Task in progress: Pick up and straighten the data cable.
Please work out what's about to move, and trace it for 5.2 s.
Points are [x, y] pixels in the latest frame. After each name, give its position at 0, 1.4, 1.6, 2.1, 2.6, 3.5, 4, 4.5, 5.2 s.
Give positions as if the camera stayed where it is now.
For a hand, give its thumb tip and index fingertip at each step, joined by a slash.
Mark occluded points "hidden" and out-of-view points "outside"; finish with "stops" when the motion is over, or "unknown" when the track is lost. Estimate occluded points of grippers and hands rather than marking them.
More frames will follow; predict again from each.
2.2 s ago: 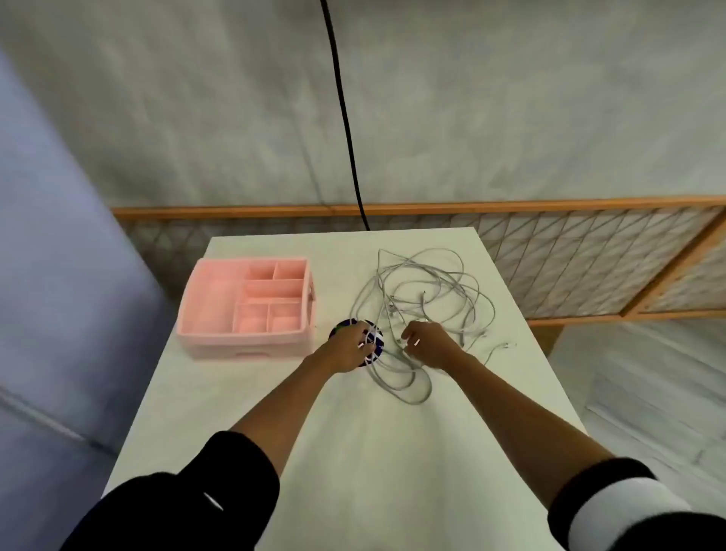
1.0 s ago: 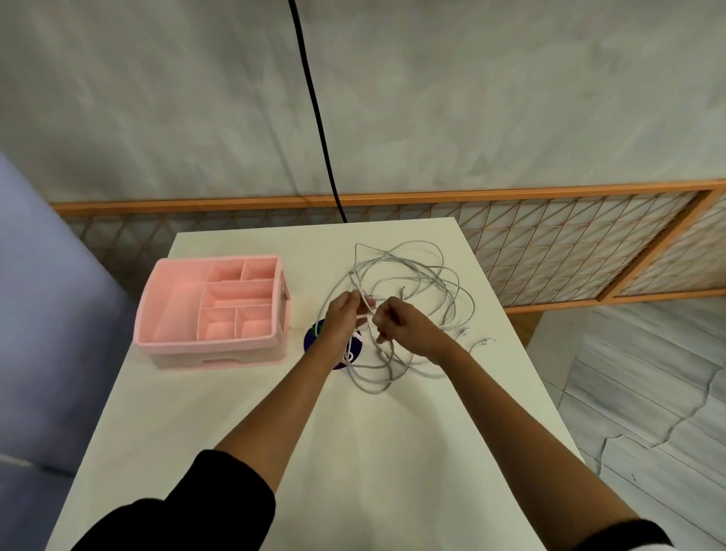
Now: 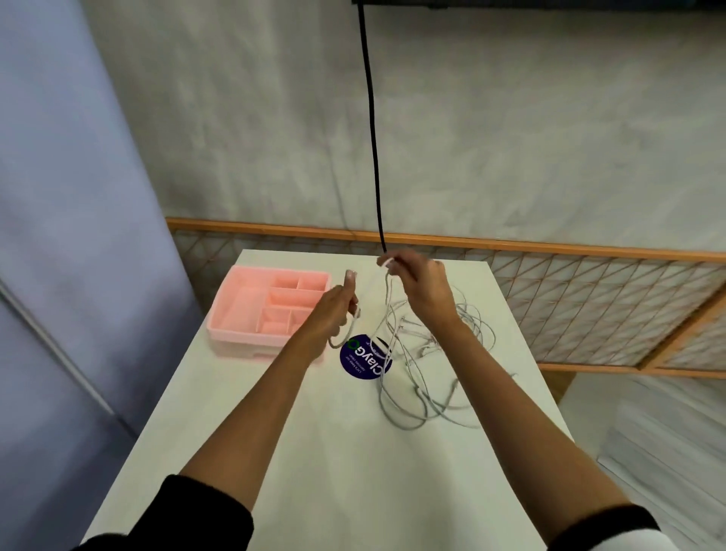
grey data cable: [387, 304] [373, 264] [371, 255] [377, 265] [388, 423] [348, 439] [344, 423] [362, 434] [377, 428]
left hand: [349, 269]/[358, 304] [380, 275]/[386, 277] [380, 268]/[391, 289] [356, 325]/[364, 338] [342, 390]/[338, 405] [279, 317]/[296, 342] [188, 323]/[207, 345] [160, 338]/[188, 358] [368, 412]/[359, 436]
right hand: [389, 259]/[382, 261] [387, 211]/[378, 219] [404, 229]/[389, 226] [424, 339]/[412, 346] [512, 410]/[487, 397] [283, 407]/[277, 415] [358, 418]/[371, 439] [422, 436]/[435, 457] [384, 423]/[395, 446]

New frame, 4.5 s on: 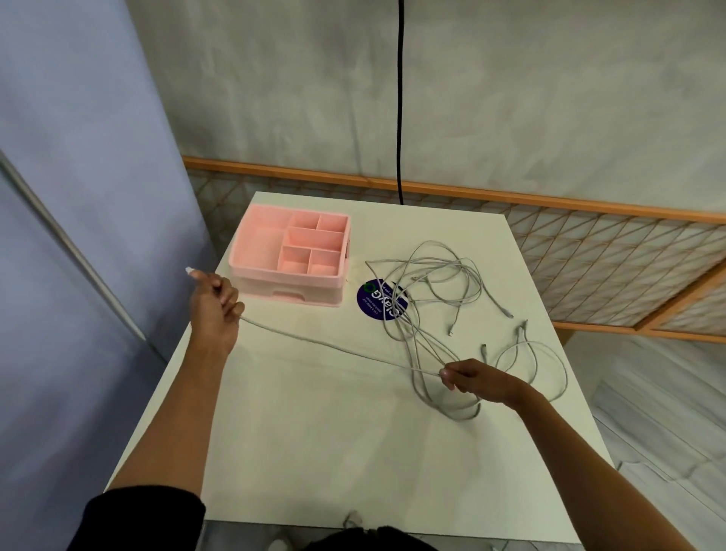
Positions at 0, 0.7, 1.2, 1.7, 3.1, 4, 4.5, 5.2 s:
grey data cable: [386, 362] [399, 358] [387, 353] [409, 370] [453, 405] [386, 387] [401, 397] [396, 383]
left hand: [191, 264]/[220, 284] [392, 343]/[383, 364] [327, 322]/[312, 344] [323, 343]/[318, 360] [354, 369]/[344, 391] [331, 365]/[324, 388] [280, 314]/[288, 336] [297, 304]/[306, 328]
right hand: [440, 368]/[451, 387] [405, 355]/[416, 375] [460, 367]/[471, 389] [518, 396]/[516, 404] [582, 428]/[575, 413] [434, 396]/[427, 399] [473, 366]/[494, 362] [483, 336]/[485, 337]

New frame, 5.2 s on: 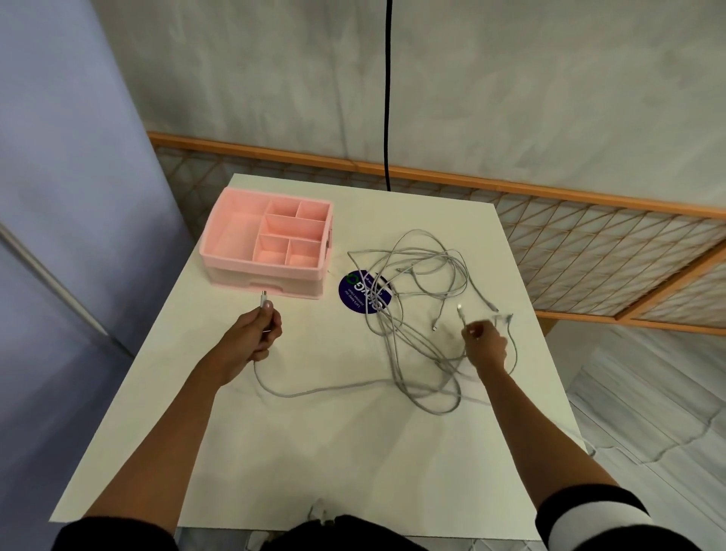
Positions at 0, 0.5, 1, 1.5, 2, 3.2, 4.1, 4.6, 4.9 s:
grey data cable: [374, 383] [379, 381] [374, 369] [356, 360] [351, 387] [363, 380] [357, 377] [357, 377] [362, 374]
grey data cable: [420, 352] [432, 314] [392, 341] [379, 350] [394, 301] [372, 297] [365, 298] [365, 269] [373, 289]
left hand: [271, 300]/[280, 325] [282, 290]/[293, 315] [307, 278]/[332, 272] [240, 260]/[252, 280] [187, 271]/[194, 289] [294, 269]/[296, 292] [217, 251]/[229, 277] [205, 258]/[217, 281] [217, 250]/[228, 276]
right hand: [467, 332]/[469, 332] [462, 216]/[470, 207] [320, 295]/[324, 285] [364, 342]/[366, 340] [438, 300]/[439, 298] [401, 308]/[401, 303] [453, 314]/[452, 315] [465, 273]/[460, 271] [472, 303]/[479, 302]

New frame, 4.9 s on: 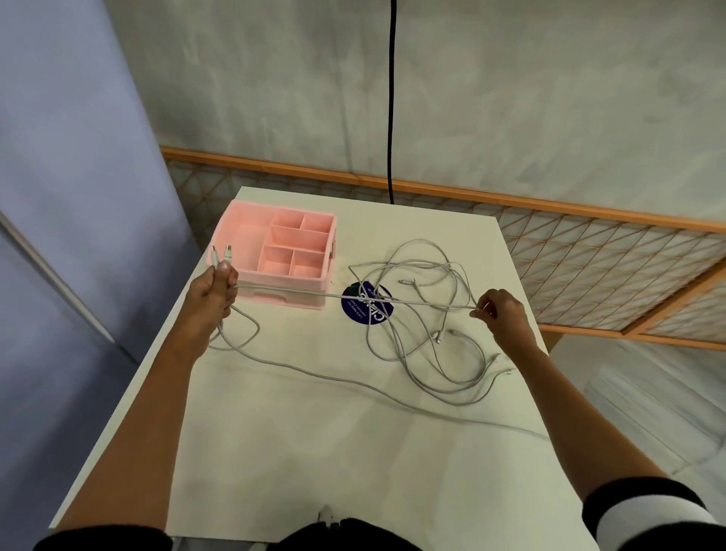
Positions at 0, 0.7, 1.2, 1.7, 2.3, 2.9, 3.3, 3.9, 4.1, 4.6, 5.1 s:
grey data cable: [363, 384] [374, 390] [386, 407] [422, 415] [398, 411] [372, 394] [372, 403] [383, 398] [390, 401] [389, 401] [375, 399]
grey data cable: [374, 300] [388, 318] [406, 357] [439, 377] [412, 371] [379, 368] [375, 361] [390, 351] [395, 367] [389, 391] [376, 389]
left hand: [223, 260]/[233, 285] [237, 257]/[246, 283] [303, 307]/[296, 330] [382, 333]/[372, 354] [310, 292]/[316, 314] [183, 286]/[190, 298] [183, 295]/[188, 308] [193, 294]/[191, 303] [217, 290]/[217, 297] [233, 271]/[247, 288] [238, 263]/[252, 281]
right hand: [473, 315]/[480, 313] [502, 350]/[499, 342] [540, 394]/[541, 388] [538, 389]/[523, 370] [436, 369]/[427, 378] [480, 398]/[475, 401] [525, 390]/[524, 393] [602, 368]/[607, 357] [605, 385]/[609, 374] [560, 433]/[553, 421] [337, 308]/[331, 317]

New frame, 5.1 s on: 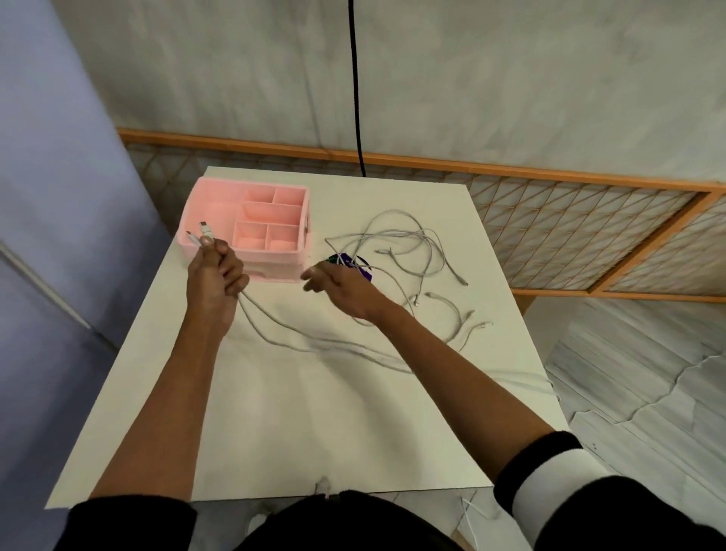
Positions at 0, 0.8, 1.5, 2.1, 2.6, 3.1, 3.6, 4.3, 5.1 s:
grey data cable: [357, 356] [359, 360] [368, 365] [368, 364] [359, 361] [344, 356] [341, 344] [345, 345] [335, 343]
grey data cable: [357, 347] [359, 359] [367, 361] [368, 360] [358, 354] [343, 347] [341, 341] [344, 342] [335, 340]
grey data cable: [415, 321] [415, 321] [409, 320] [406, 286] [381, 250] [347, 236] [359, 302] [364, 314] [377, 312]
left hand: [210, 234]/[226, 251] [145, 271]/[172, 287] [181, 260]/[202, 277] [207, 249]/[230, 260] [238, 240]/[258, 248] [231, 230]/[253, 239] [146, 247]/[158, 257] [147, 260]/[162, 266] [112, 262]/[135, 272]
right hand: [314, 273]/[309, 284] [403, 363]/[421, 379] [444, 328]/[457, 315] [440, 227]/[445, 229] [309, 220]/[306, 211] [259, 263]/[263, 261] [346, 301]/[358, 317] [371, 319]/[367, 327] [421, 326]/[417, 323]

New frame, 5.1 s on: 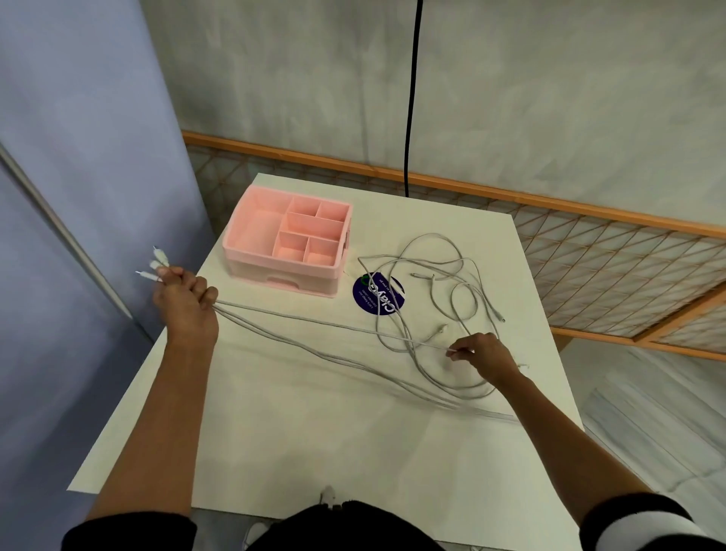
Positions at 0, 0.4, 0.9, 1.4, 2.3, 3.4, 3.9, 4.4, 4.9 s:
grey data cable: [363, 368] [372, 390] [379, 395] [381, 389] [386, 383] [434, 404] [420, 401] [381, 387] [369, 381]
grey data cable: [363, 365] [372, 387] [379, 390] [381, 386] [387, 379] [434, 400] [420, 397] [381, 382] [370, 374]
grey data cable: [408, 341] [406, 316] [381, 299] [382, 282] [385, 284] [451, 375] [419, 349] [399, 367] [370, 364]
left hand: [163, 261]/[183, 273] [249, 255]/[260, 265] [335, 275]/[339, 296] [286, 253]/[298, 274] [241, 235]/[256, 256] [389, 311]/[381, 332] [392, 306]/[383, 328] [246, 260]/[256, 273] [210, 264]/[222, 275]
right hand: [452, 360]/[448, 356] [431, 323]/[430, 319] [395, 307]/[393, 300] [451, 292]/[453, 286] [515, 316]/[520, 314] [603, 445]/[590, 436] [420, 355]/[407, 354] [449, 385]/[443, 397] [398, 382]/[396, 360]

